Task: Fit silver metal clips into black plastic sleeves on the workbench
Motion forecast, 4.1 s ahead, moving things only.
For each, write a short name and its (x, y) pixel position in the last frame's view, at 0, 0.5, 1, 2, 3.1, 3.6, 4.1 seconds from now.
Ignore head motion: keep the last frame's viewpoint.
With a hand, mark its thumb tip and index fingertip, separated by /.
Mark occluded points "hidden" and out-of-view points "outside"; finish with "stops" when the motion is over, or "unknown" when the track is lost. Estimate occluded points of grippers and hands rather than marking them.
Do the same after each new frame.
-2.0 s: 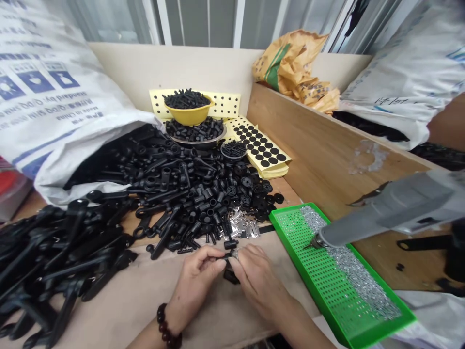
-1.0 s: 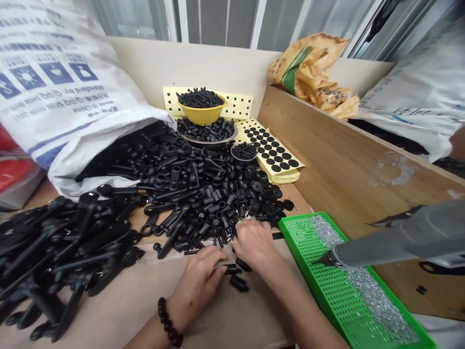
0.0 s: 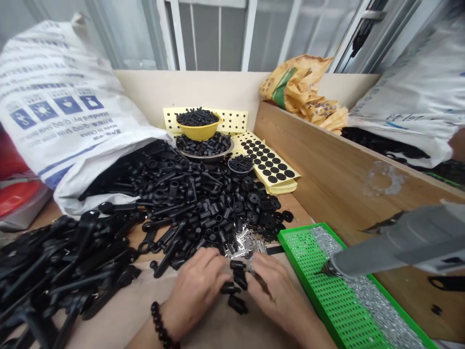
black plastic sleeve: hidden (208, 241) (229, 260) (229, 279) (233, 280) (231, 280) (234, 285)
left hand: (226, 269)/(228, 265) (213, 242)/(219, 233) (228, 255)/(226, 249) (229, 278)/(232, 277) (228, 283)/(236, 279) (227, 291)/(236, 270) (232, 289)/(240, 281)
right hand: (250, 270)/(254, 286) (258, 259)/(259, 274) (248, 267)/(243, 278) (245, 280)/(239, 294) (242, 276)/(235, 291) (242, 279)/(237, 301) (249, 284)/(239, 303)

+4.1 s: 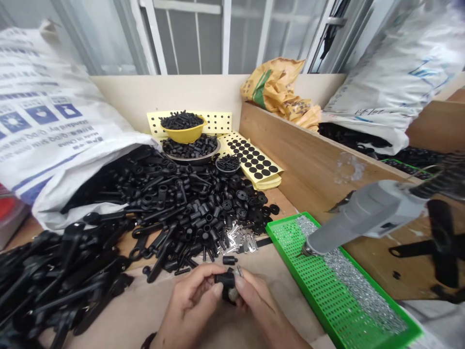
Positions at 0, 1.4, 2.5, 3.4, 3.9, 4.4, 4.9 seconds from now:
black plastic sleeve: (225, 280) (223, 276) (222, 281) (223, 281) (218, 272) (212, 267) (211, 278)
left hand: (221, 284)/(229, 276) (222, 277)/(225, 270) (221, 285)/(224, 277) (220, 288)/(228, 281) (220, 277)/(221, 276) (215, 271)/(219, 267) (204, 266)/(211, 261)
right hand: (238, 277)/(231, 297) (237, 276)/(231, 281) (237, 288)/(233, 299) (234, 286)/(226, 294) (233, 274)/(230, 288) (238, 250)/(242, 263) (230, 239)/(228, 242)

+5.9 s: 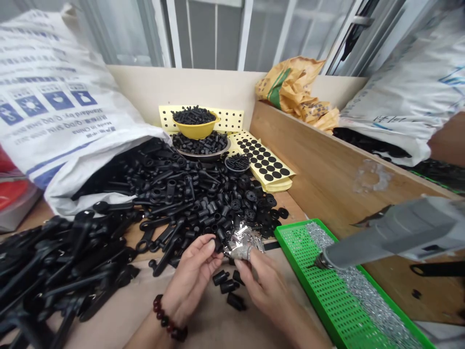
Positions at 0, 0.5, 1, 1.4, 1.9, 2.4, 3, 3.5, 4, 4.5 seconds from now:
black plastic sleeve: (217, 246) (231, 259) (231, 264) (236, 268) (234, 271) (235, 279) (228, 294) (213, 297) (204, 297) (204, 298)
left hand: (219, 244)/(215, 239) (229, 257)/(233, 255) (232, 267)/(237, 262) (236, 267)/(240, 269) (236, 274)/(244, 272) (235, 276)/(239, 281) (236, 302)/(239, 300) (216, 307)/(216, 298) (206, 301)/(208, 304) (207, 254)/(211, 255)
right hand: (242, 259)/(240, 271) (246, 263)/(240, 271) (246, 266)/(245, 283) (250, 277)/(242, 283) (247, 274)/(239, 288) (248, 287)/(244, 299) (242, 308)/(238, 321) (233, 301)/(235, 312) (223, 255)/(224, 254) (230, 251)/(229, 255)

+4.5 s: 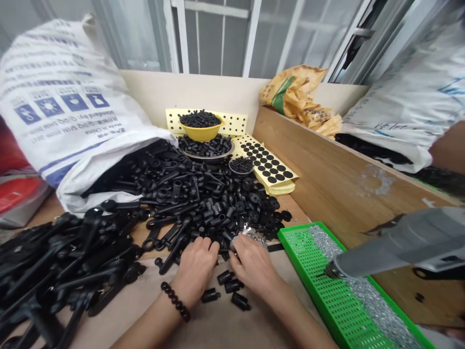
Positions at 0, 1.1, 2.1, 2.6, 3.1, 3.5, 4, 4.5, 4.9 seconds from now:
black plastic sleeve: hidden (212, 251) (232, 266) (229, 265) (234, 276) (235, 274) (239, 277) (243, 281) (241, 277)
left hand: (213, 253)/(216, 254) (213, 254)/(220, 240) unknown
right hand: (235, 251)/(235, 255) (239, 255)/(241, 263) (241, 263)/(235, 263) (243, 264)/(236, 267) (247, 272)/(247, 292) (250, 280)/(244, 291) (250, 269)/(250, 292) (251, 270)/(247, 292) (254, 276)/(247, 291)

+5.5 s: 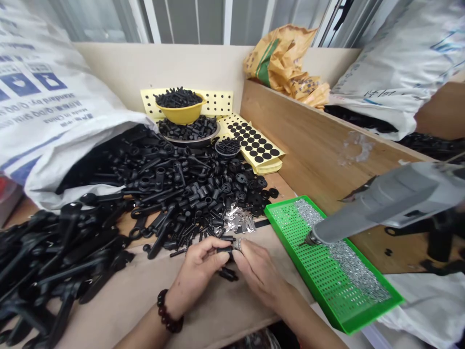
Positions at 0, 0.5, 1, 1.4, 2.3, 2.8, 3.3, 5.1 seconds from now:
black plastic sleeve: hidden hidden hidden (225, 237) (221, 228) (220, 221) (224, 233) hidden
left hand: (229, 255)/(231, 249) (226, 260)/(233, 258) (222, 246)/(230, 247) (215, 238)/(223, 240) (217, 229)/(223, 229) (218, 223)/(221, 223) (221, 237)/(226, 235) unknown
right hand: (237, 250)/(237, 266) (234, 256)/(231, 273) (244, 236)/(244, 243) (240, 231)/(242, 240) (234, 225)/(235, 234) (246, 219)/(245, 228) (241, 235)/(241, 248) unknown

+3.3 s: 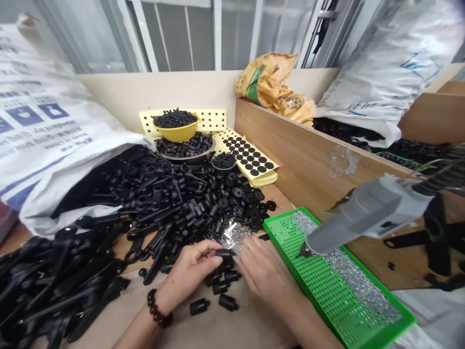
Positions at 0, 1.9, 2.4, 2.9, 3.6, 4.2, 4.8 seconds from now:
black plastic sleeve: (223, 254) hidden hidden (220, 264) (204, 260) (200, 273) (197, 287)

